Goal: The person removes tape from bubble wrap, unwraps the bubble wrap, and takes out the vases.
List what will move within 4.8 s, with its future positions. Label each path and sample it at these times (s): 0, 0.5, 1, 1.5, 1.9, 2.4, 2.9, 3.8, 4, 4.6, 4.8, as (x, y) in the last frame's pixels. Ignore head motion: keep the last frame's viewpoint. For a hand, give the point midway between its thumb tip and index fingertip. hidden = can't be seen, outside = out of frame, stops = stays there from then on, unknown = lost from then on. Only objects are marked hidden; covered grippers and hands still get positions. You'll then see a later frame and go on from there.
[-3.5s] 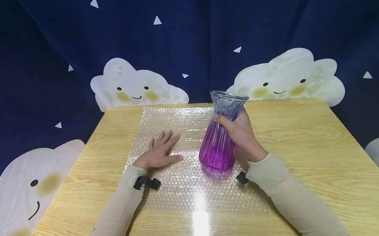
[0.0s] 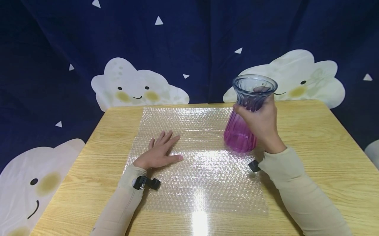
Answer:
purple and blue ribbed glass vase: (246, 116) (249, 114) (254, 111) (260, 109) (264, 108) (270, 106) (274, 106) (277, 107) stops
right hand: (245, 97) (248, 95) (254, 93) (262, 89) (267, 86) (274, 85) (279, 84) (280, 85) (281, 86) stops

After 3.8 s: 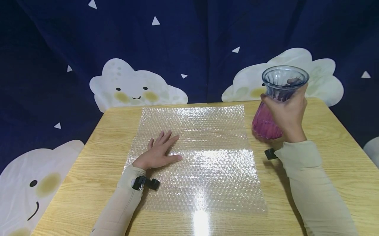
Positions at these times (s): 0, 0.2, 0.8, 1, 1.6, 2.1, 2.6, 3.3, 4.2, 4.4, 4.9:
right hand: (278, 84) (279, 85) (281, 85) (281, 85) (284, 85) (285, 85) stops

